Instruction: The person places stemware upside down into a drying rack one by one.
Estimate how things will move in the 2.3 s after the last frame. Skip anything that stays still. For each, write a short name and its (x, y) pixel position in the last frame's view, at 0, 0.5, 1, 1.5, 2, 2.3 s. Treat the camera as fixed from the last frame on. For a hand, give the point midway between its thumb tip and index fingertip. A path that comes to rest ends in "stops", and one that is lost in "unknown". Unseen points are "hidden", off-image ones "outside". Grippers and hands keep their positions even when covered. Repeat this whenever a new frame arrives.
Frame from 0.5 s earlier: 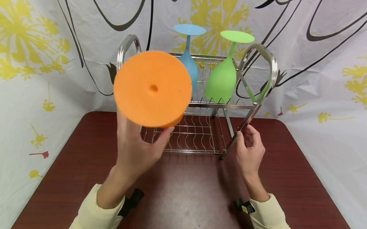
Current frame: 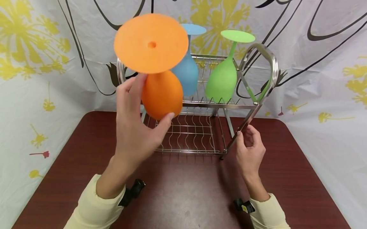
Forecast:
orange plastic wine glass: (159, 78) (160, 60) (159, 48) (158, 48) (157, 52) (160, 57)
left hand: (163, 92) (164, 77) (164, 65) (163, 63) (161, 65) (163, 69)

